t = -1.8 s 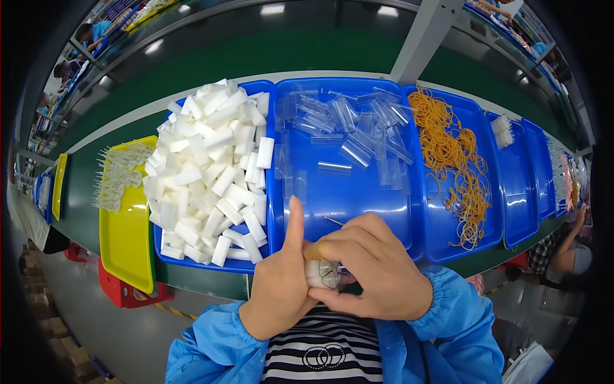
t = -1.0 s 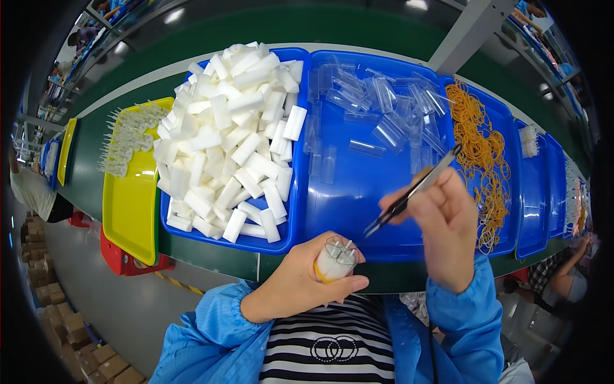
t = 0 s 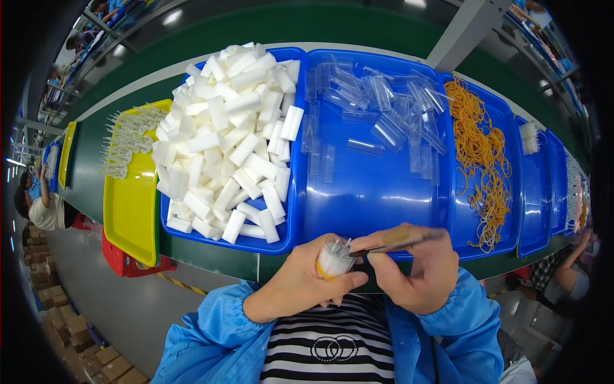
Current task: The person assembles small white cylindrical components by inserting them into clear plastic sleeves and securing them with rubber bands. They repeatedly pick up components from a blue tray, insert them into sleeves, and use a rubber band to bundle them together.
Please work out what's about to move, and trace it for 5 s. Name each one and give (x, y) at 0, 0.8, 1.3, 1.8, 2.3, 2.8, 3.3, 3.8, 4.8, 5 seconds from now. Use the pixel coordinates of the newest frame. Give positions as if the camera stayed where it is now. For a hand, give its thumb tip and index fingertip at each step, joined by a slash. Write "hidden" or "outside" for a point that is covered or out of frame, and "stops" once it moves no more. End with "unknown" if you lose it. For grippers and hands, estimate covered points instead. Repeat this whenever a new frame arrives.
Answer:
rubber-banded white bundle: (335, 258) (330, 252) (354, 262) (348, 252) (348, 263) (347, 253) (353, 257) (354, 271) (535, 172) (533, 167)
metal tweezers: (393, 246) (390, 197) (398, 206) stops
left hand: (367, 279)/(357, 260) (325, 234)/(360, 234) (350, 310)/(338, 224) (346, 286)/(336, 222) (339, 293)/(334, 231) (341, 287)/(335, 215) (342, 287)/(345, 223) (340, 290)/(345, 241) (253, 245)/(239, 220) (142, 197)/(137, 191)
right hand: (368, 257)/(375, 233) (401, 213)/(403, 194) (363, 290)/(375, 225) (362, 288)/(364, 219) (359, 294)/(358, 231) (364, 290)/(369, 215) (365, 283)/(370, 225) (361, 295)/(363, 237) (531, 171)/(537, 164) (555, 176)/(558, 165)

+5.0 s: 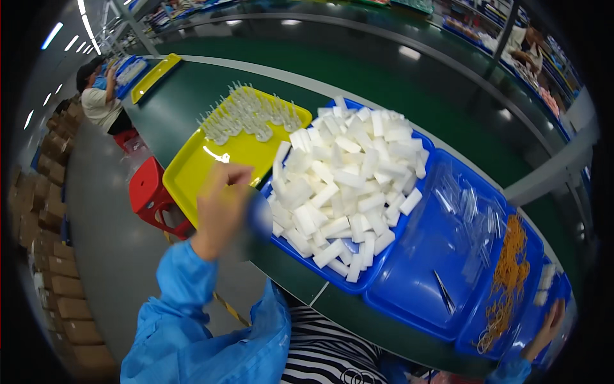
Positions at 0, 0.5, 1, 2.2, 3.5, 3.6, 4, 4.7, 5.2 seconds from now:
white pronged plastic holder: hidden (264, 127) (357, 267) (376, 270) (379, 288) (375, 290) (353, 258) (368, 274) (378, 284)
white foam piece: hidden (389, 236) (404, 258) (385, 268) hidden hidden hidden hidden hidden
white foam piece: hidden hidden hidden hidden (394, 283) (387, 292) (361, 257) hidden hidden
white foam piece: hidden hidden hidden hidden hidden hidden (385, 212) (384, 279) (391, 277)
left hand: (251, 177)/(253, 170) (264, 131)/(269, 120) (339, 278)/(361, 269) (360, 286)/(371, 274) (359, 302)/(374, 295) (357, 300)/(366, 289) (344, 280)/(350, 271) (353, 292)/(373, 287) (358, 306)/(380, 302)
right hand: (554, 308)/(560, 300) (391, 246)/(399, 229) (415, 254)/(412, 240) (418, 214)/(414, 204) (407, 286)/(411, 270) (396, 296)/(404, 281) (391, 227)/(398, 211) (387, 290)/(389, 263) (405, 281)/(410, 267)

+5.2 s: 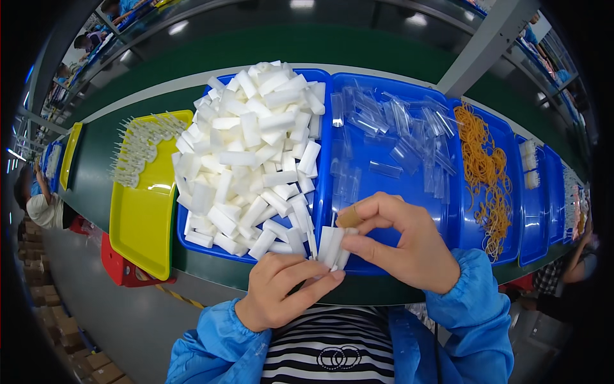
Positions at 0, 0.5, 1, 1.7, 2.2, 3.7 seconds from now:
white pronged plastic holder: (327, 253) (287, 240) (308, 242) (326, 250) (314, 251) (330, 260)
white foam piece: (330, 246) (288, 236) hidden hidden hidden hidden
white foam piece: hidden hidden (318, 233) (341, 247) (324, 249) hidden
left hand: (319, 284)/(336, 274) (286, 263)/(282, 260) (302, 274)/(317, 262) (314, 281)/(335, 272) (309, 277)/(301, 268) (328, 289)/(319, 259)
right hand: (348, 244)/(348, 225) (295, 195)/(289, 172) (315, 252)/(314, 220) (353, 241)/(349, 225) (318, 224)/(311, 206) (354, 273)/(352, 247)

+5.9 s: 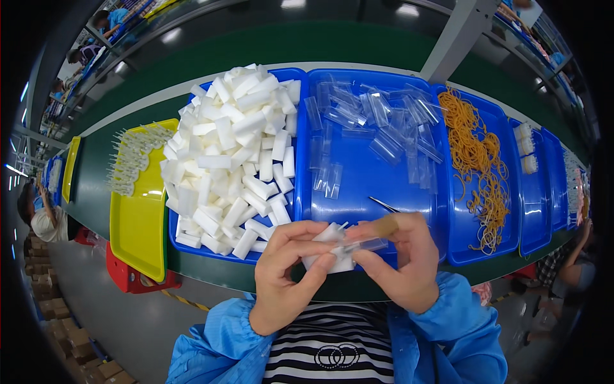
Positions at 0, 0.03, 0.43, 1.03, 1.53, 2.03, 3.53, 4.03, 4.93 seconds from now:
white pronged plastic holder: (329, 252) (328, 249) (334, 242) (342, 255) (338, 258) (326, 245) (329, 235) (337, 248) (317, 240)
clear plastic sleeve: (365, 246) (363, 244) (366, 229) (353, 260) (349, 268) hidden hidden hidden hidden
clear plastic sleeve: hidden hidden hidden hidden hidden (374, 160) (355, 230) (348, 257) hidden
left hand: (328, 259)/(331, 243) (327, 258)/(330, 243) (329, 260)/(335, 235) (326, 283)/(312, 250) (330, 282)/(334, 251) (323, 266)/(323, 240) (325, 254)/(326, 231) (328, 279)/(311, 246) (317, 267)/(301, 233)
right hand: (357, 257)/(374, 225) (358, 255)/(373, 223) (365, 239)/(376, 206) (356, 267)/(364, 237) (372, 257)/(368, 230) (383, 172)/(374, 145) (358, 236)/(365, 208) (352, 267)/(354, 236) (369, 199)/(363, 154)

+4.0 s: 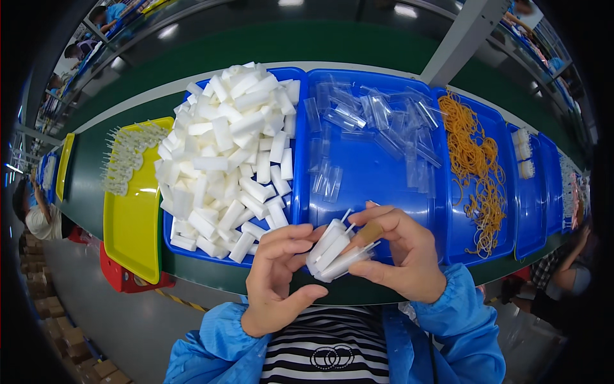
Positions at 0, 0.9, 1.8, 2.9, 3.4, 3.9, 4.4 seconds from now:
white pronged plastic holder: (337, 252) (316, 245) (322, 240) (327, 245) (338, 254) (310, 242) (316, 238)
clear plastic sleeve: hidden (366, 190) (358, 231) (350, 242) (352, 262) hidden hidden
clear plastic sleeve: hidden (325, 177) (325, 177) (325, 177) (325, 177) (319, 186) (367, 209)
left hand: (327, 284)/(311, 251) (316, 272)/(299, 237) (325, 261)/(318, 237) (329, 266)/(323, 237) (326, 281)/(312, 248) (299, 271)/(297, 238) (307, 261)/(305, 239)
right hand: (351, 272)/(354, 241) (370, 204)/(365, 159) (350, 244)/(372, 206) (353, 246)/(365, 217) (354, 267)/(360, 232) (341, 200)/(330, 186) (369, 210)/(382, 176)

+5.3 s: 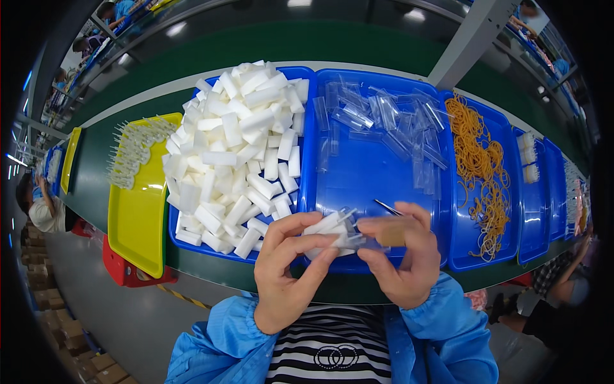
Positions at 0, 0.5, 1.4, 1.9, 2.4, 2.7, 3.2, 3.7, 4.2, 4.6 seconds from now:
white pronged plastic holder: (331, 236) (335, 238) (341, 253) (301, 231) (294, 228) (296, 230) (329, 242) (334, 244) (343, 234) (357, 222)
clear plastic sleeve: (369, 242) (367, 240) (347, 261) hidden hidden hidden hidden hidden hidden hidden
clear plastic sleeve: hidden hidden hidden hidden (330, 230) (345, 228) (380, 223) (373, 231) (368, 234) (367, 231)
left hand: (328, 252)/(329, 235) (322, 264)/(310, 235) (330, 277)/(328, 248) (291, 249)/(287, 223) (287, 249)/(280, 223) (291, 250)/(287, 224) (320, 263)/(323, 237) (337, 255)/(338, 237) (344, 254)/(344, 227) (360, 271)/(351, 211)
right hand: (359, 250)/(378, 228) (363, 248)/(381, 222) (350, 271)/(359, 241) (351, 188)/(332, 168) (332, 227)/(346, 206) (344, 243)/(338, 231) (354, 235)/(378, 204) (345, 246)/(373, 222) (342, 244)/(364, 213) (349, 250)/(372, 180)

